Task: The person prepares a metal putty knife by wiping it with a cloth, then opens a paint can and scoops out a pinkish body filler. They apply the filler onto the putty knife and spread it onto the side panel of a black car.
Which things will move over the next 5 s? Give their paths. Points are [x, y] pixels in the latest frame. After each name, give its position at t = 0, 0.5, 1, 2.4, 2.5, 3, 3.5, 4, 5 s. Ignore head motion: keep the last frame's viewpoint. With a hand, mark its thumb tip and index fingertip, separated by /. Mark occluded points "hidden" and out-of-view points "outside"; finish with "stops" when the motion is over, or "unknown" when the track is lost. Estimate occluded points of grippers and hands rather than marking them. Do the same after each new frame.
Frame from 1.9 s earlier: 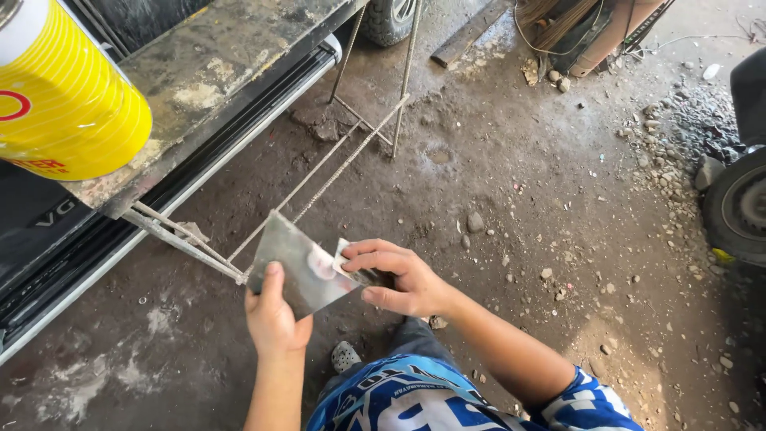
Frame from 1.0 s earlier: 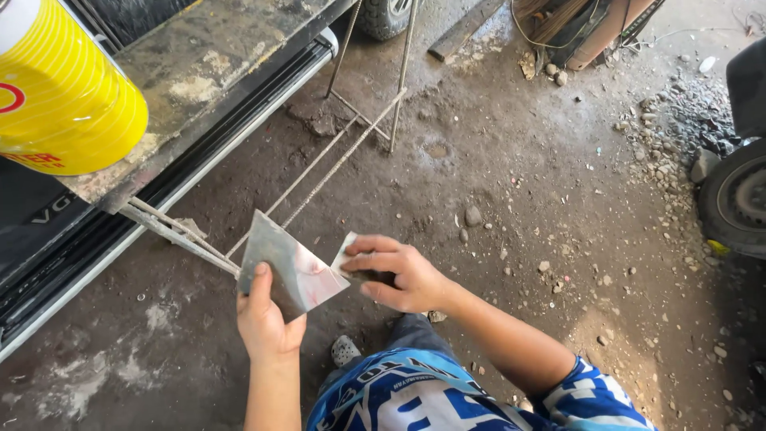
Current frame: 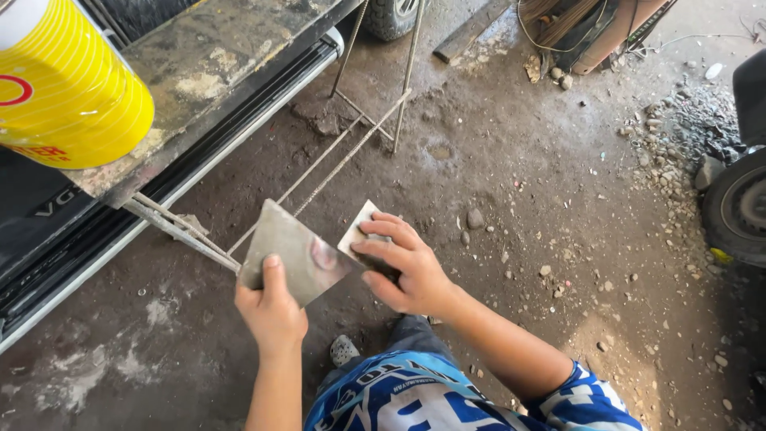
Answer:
wide metal putty blade with pink filler: [294, 255] [294, 241] [298, 239] [302, 252] [282, 255] [289, 250] [308, 248] [292, 241] [297, 249]
small metal putty scraper with dark grip: [371, 239] [351, 244] [347, 256] [344, 254] [345, 273] [366, 233] [361, 252] [357, 258] [343, 281]
left hand: [272, 258]/[274, 245] [286, 249]/[288, 239] [289, 249]/[294, 238] [283, 265]/[283, 253] [281, 267]/[279, 253] [277, 260]/[281, 253] [284, 255]/[287, 243] [284, 251]/[283, 240] [287, 262]/[278, 246]
right hand: [369, 277]/[356, 252] [358, 291]/[340, 268] [363, 293]/[343, 270] [354, 296]/[339, 272] [356, 308]/[335, 287] [367, 277]/[354, 254] [374, 282]/[357, 256] [362, 298]/[344, 275] [357, 323]/[339, 304]

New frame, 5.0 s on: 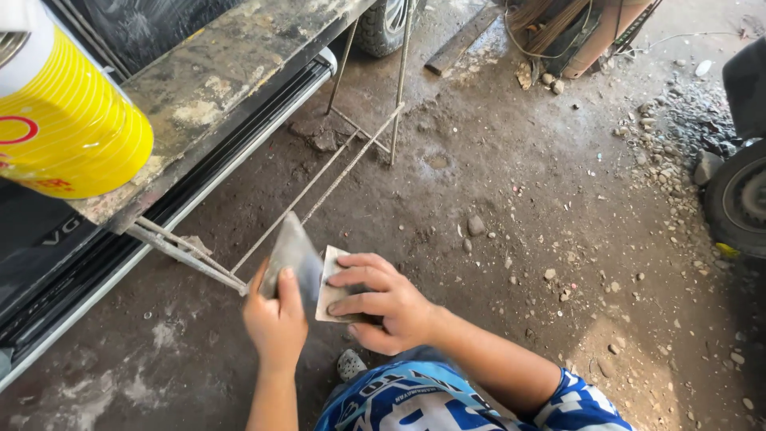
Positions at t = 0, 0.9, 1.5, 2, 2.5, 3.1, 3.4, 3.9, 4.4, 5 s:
wide metal putty blade with pink filler: [294, 257] [295, 263] [296, 259] [294, 276] [311, 272] [287, 270] [279, 257] [309, 260] [276, 258] [287, 261]
small metal putty scraper with dark grip: [340, 286] [352, 274] [346, 268] [366, 273] [347, 285] [366, 245] [346, 266] [351, 231] [339, 267] [348, 265]
left hand: [285, 271]/[276, 256] [288, 271]/[286, 264] [289, 272]/[290, 263] [274, 278]/[277, 262] [302, 286]/[296, 269] [272, 280]/[277, 271] [273, 274]/[275, 261] [288, 277]/[293, 274] [270, 275]/[268, 261] [275, 272]/[280, 263]
right hand: [355, 328]/[336, 309] [357, 315]/[336, 292] [358, 314]/[336, 290] [374, 304]/[353, 279] [361, 326]/[338, 306] [366, 285]/[352, 259] [358, 308]/[337, 289] [357, 270]/[342, 244] [355, 303]/[333, 286] [360, 304]/[337, 284]

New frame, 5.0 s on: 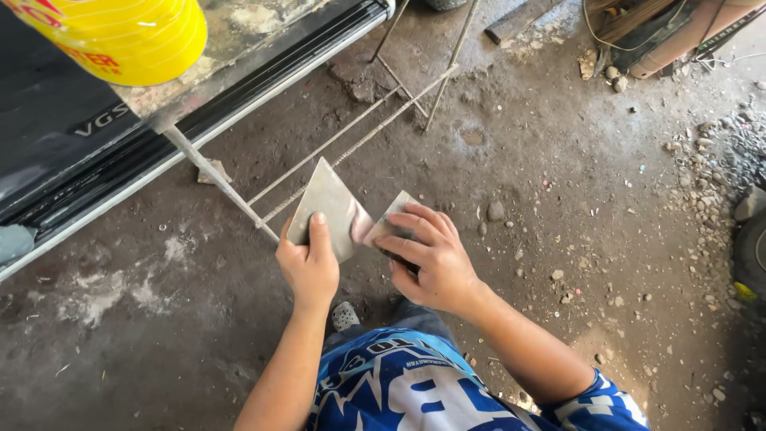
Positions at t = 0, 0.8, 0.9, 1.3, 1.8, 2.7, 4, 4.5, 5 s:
wide metal putty blade with pink filler: [332, 207] [331, 208] [333, 203] [321, 221] [334, 207] [348, 222] [333, 214] [341, 219] [317, 232]
small metal putty scraper with dark grip: [396, 226] [383, 223] [374, 226] [395, 221] [372, 249] [375, 252] [400, 223] [374, 255] [393, 242]
left hand: [320, 215]/[323, 207] [321, 217]/[326, 213] [322, 216]/[327, 211] [302, 222]/[307, 211] [324, 221]/[316, 202] [334, 233]/[330, 213] [311, 215]/[313, 201] [328, 232]/[321, 213] [294, 229]/[297, 212]
right hand: [399, 268]/[381, 243] [385, 270]/[370, 245] [383, 268]/[370, 244] [398, 251]/[384, 223] [384, 283]/[363, 261] [381, 290]/[366, 265] [409, 252]/[393, 225] [377, 287]/[361, 263] [398, 276]/[382, 246]

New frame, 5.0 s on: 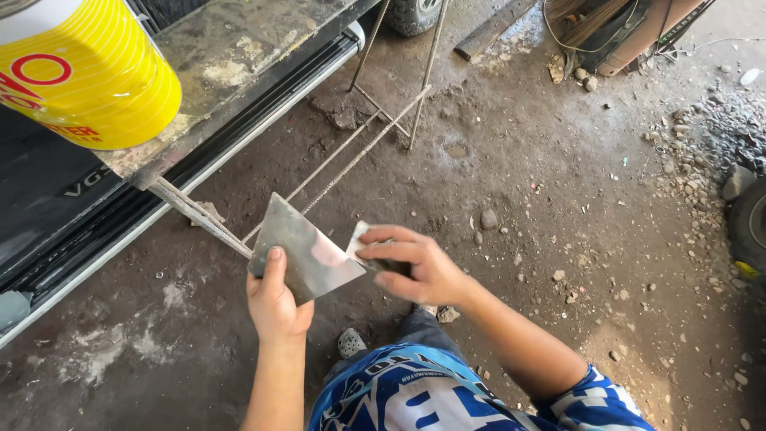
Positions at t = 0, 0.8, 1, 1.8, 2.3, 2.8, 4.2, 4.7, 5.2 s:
wide metal putty blade with pink filler: [302, 250] [320, 243] [308, 250] [316, 251] [306, 247] [302, 249] [304, 242] [310, 250] [328, 240]
small metal putty scraper with dark grip: [373, 250] [372, 256] [393, 237] [392, 245] [362, 266] [386, 231] [361, 267] [389, 231] [368, 266]
left hand: [279, 249]/[280, 233] [307, 247]/[310, 231] [291, 254]/[295, 241] [297, 253]/[299, 242] [300, 257]/[294, 239] [285, 255]/[287, 245] [296, 258]/[289, 243] [296, 263]/[300, 250] [314, 250]/[315, 238]
right hand: [381, 283]/[363, 256] [385, 295]/[368, 266] [393, 276]/[378, 249] [393, 279]/[378, 254] [376, 305]/[355, 281] [385, 273]/[371, 245] [374, 310]/[353, 285] [390, 274]/[377, 248] [381, 303]/[364, 278]

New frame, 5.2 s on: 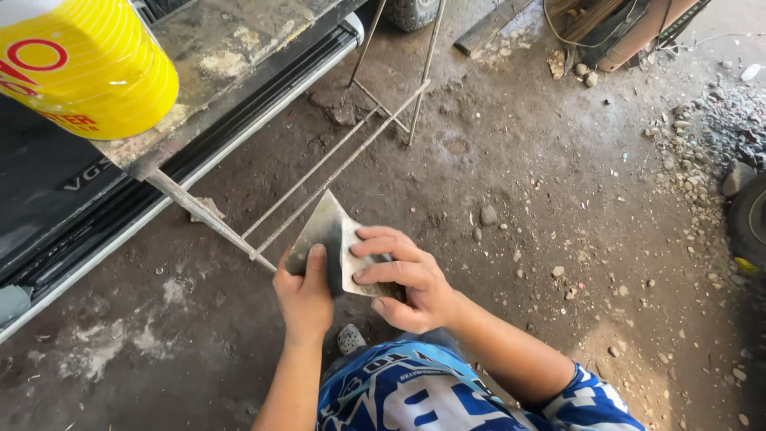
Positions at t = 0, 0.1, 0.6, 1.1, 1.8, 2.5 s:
wide metal putty blade with pink filler: [324, 237] [316, 239] [339, 243] [315, 250] [319, 229] [310, 240]
small metal putty scraper with dark grip: [364, 262] [366, 258] [366, 249] [375, 254] [371, 241] [372, 235]
left hand: [311, 247]/[312, 236] [306, 246]/[310, 233] [335, 257]/[330, 237] [294, 249]/[295, 231] [313, 242]/[309, 228] [304, 254]/[308, 242]
right hand: [377, 299]/[360, 273] [382, 301]/[365, 275] [375, 289]/[357, 263] [387, 284]/[371, 259] [376, 284]/[357, 263] [376, 264]/[359, 238]

